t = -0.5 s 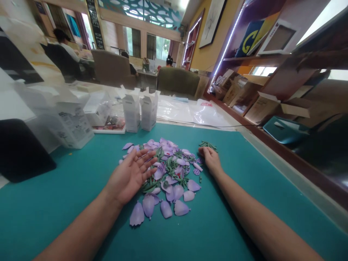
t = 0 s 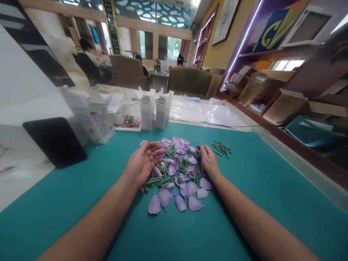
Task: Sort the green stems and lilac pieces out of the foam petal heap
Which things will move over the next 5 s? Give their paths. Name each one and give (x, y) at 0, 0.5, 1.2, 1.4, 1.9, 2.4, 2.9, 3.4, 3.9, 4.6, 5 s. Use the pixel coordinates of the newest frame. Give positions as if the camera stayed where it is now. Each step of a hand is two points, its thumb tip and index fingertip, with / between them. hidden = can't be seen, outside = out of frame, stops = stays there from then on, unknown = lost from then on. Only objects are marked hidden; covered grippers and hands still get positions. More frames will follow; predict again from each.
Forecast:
bunch of green stems: hidden hidden hidden (164, 151) (148, 153) (147, 153) (149, 154) (152, 156) (144, 154) (147, 155) (156, 158)
left hand: (148, 143)/(155, 145) (145, 138)/(150, 140) (139, 141)/(142, 142) (145, 142)/(147, 143) (150, 146)/(152, 144) (149, 145)/(152, 143) (151, 146)/(153, 143) (153, 145)/(157, 146) (148, 144)/(151, 144) (147, 144)/(151, 145) (156, 148)/(159, 148)
right hand: (201, 147)/(196, 148) (182, 153)/(178, 154) (164, 161)/(164, 162) (168, 154)/(168, 157) (167, 163)/(166, 159) (170, 172)/(166, 164) (169, 168)/(168, 159) (166, 153)/(165, 149) (164, 171)/(166, 170) (170, 152)/(172, 156) (166, 151)/(167, 156)

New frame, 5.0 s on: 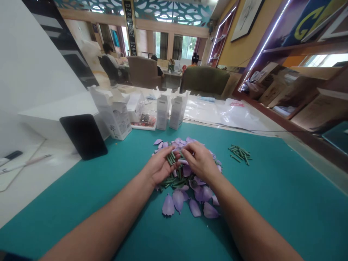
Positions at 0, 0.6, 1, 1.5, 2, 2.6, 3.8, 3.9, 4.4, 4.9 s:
small pile of green stems: (240, 154) (240, 154) (240, 154) (240, 154) (240, 154) (240, 154) (240, 154) (240, 154) (238, 148) (238, 148)
bunch of green stems: (171, 158) (161, 153) (162, 153) (165, 153) (175, 159) (180, 159) (233, 146) (234, 146) hidden hidden
left hand: (172, 148)/(175, 147) (165, 145)/(165, 140) (165, 146)/(165, 141) (163, 142)/(168, 143) (172, 148)/(181, 150) (176, 147)/(190, 145) (167, 142)/(176, 143) (167, 142)/(176, 143) (166, 141)/(176, 142) (163, 139)/(172, 141)
right hand: (182, 151)/(183, 156) (181, 174)/(180, 168) (181, 175)/(180, 169) (185, 159)/(181, 157) (172, 162)/(173, 157) (178, 161)/(175, 158) (235, 146)/(235, 147) (235, 146)/(236, 146) (227, 154)/(235, 140) (232, 150)/(239, 141)

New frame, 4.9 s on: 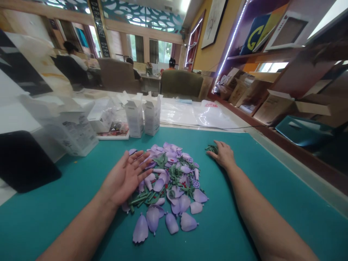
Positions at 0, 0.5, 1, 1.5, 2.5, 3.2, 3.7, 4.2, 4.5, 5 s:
small pile of green stems: (212, 149) (211, 153) (209, 158) stops
bunch of green stems: hidden hidden hidden hidden (143, 171) (129, 169) (137, 172) (129, 168) (128, 168) (126, 166)
left hand: (131, 152)/(142, 153) (113, 150)/(121, 152) (114, 150)/(114, 155) (116, 150)/(116, 156) (143, 160)/(149, 161) (127, 155)/(133, 156) (134, 158)/(142, 160) (131, 156)/(133, 155) (129, 156)/(132, 155) (124, 153)/(129, 154)
right hand: (208, 151)/(214, 141) (198, 146)/(196, 145) (141, 174)/(141, 177) (139, 177)/(140, 177) (148, 168)/(142, 165) (140, 207)/(139, 208) (149, 172)/(148, 172) (134, 203)/(135, 206) (123, 231)/(132, 213) (137, 203)/(139, 204)

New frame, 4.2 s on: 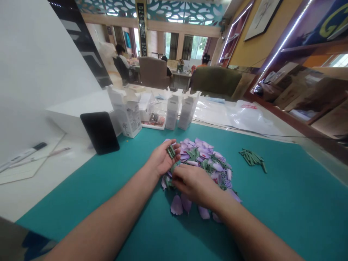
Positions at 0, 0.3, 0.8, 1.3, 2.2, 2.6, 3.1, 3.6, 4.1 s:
bunch of green stems: (171, 152) (170, 151) (169, 149) (179, 157) (173, 153) (173, 153) (184, 160) (174, 152) (172, 150)
left hand: (173, 142)/(176, 141) (172, 141)/(175, 141) (168, 138)/(173, 139) (177, 145)/(184, 147) (175, 144)/(178, 144) (174, 143)/(179, 144) (183, 148)/(189, 151) (176, 144)/(179, 143) (169, 139)/(176, 140)
right hand: (175, 180)/(176, 183) (165, 199)/(170, 188) (176, 181)/(177, 183) (188, 159)/(186, 162) (175, 183)/(175, 188) (177, 179)/(175, 182) (194, 150)/(192, 148) (190, 179)/(186, 184) (190, 178)/(186, 183)

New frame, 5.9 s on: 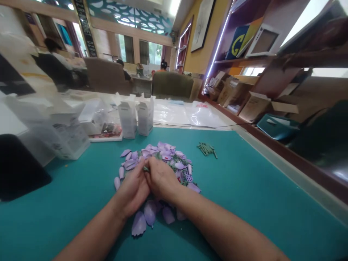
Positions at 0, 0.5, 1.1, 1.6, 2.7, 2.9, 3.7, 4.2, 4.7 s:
bunch of green stems: (147, 168) (192, 148) (208, 148) (208, 148) hidden hidden hidden hidden hidden
left hand: (147, 159)/(158, 153) (143, 155)/(153, 153) (139, 156)/(147, 154) (140, 156)/(148, 155) (137, 156)/(147, 155) (137, 155)/(146, 154) (133, 153)/(138, 156) (165, 190)/(170, 183) (162, 187)/(166, 175)
right hand: (148, 171)/(146, 168) (191, 151)/(191, 149) (209, 148)/(209, 147) (207, 149)/(210, 143) (221, 148)/(220, 149) (213, 155)/(218, 154) (204, 147)/(207, 152) (176, 166)/(171, 164) (182, 157)/(175, 158)

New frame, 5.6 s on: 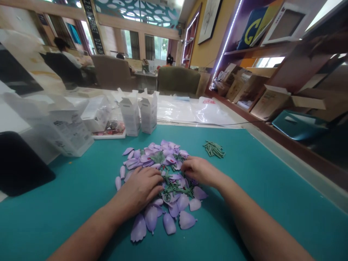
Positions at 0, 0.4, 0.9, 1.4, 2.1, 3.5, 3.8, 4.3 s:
left hand: (163, 187)/(164, 184) (166, 193)/(173, 180) (166, 196)/(171, 185) (167, 195)/(173, 183) (167, 196)/(173, 183) (147, 173)/(153, 168) (145, 168)/(151, 165) (138, 167)/(142, 166)
right hand: (188, 171)/(182, 173) (184, 174)/(180, 176) (186, 175)/(181, 176) (186, 161)/(183, 161) (220, 145)/(219, 147) (180, 167)/(171, 163) (188, 157)/(180, 157) (185, 162)/(178, 161)

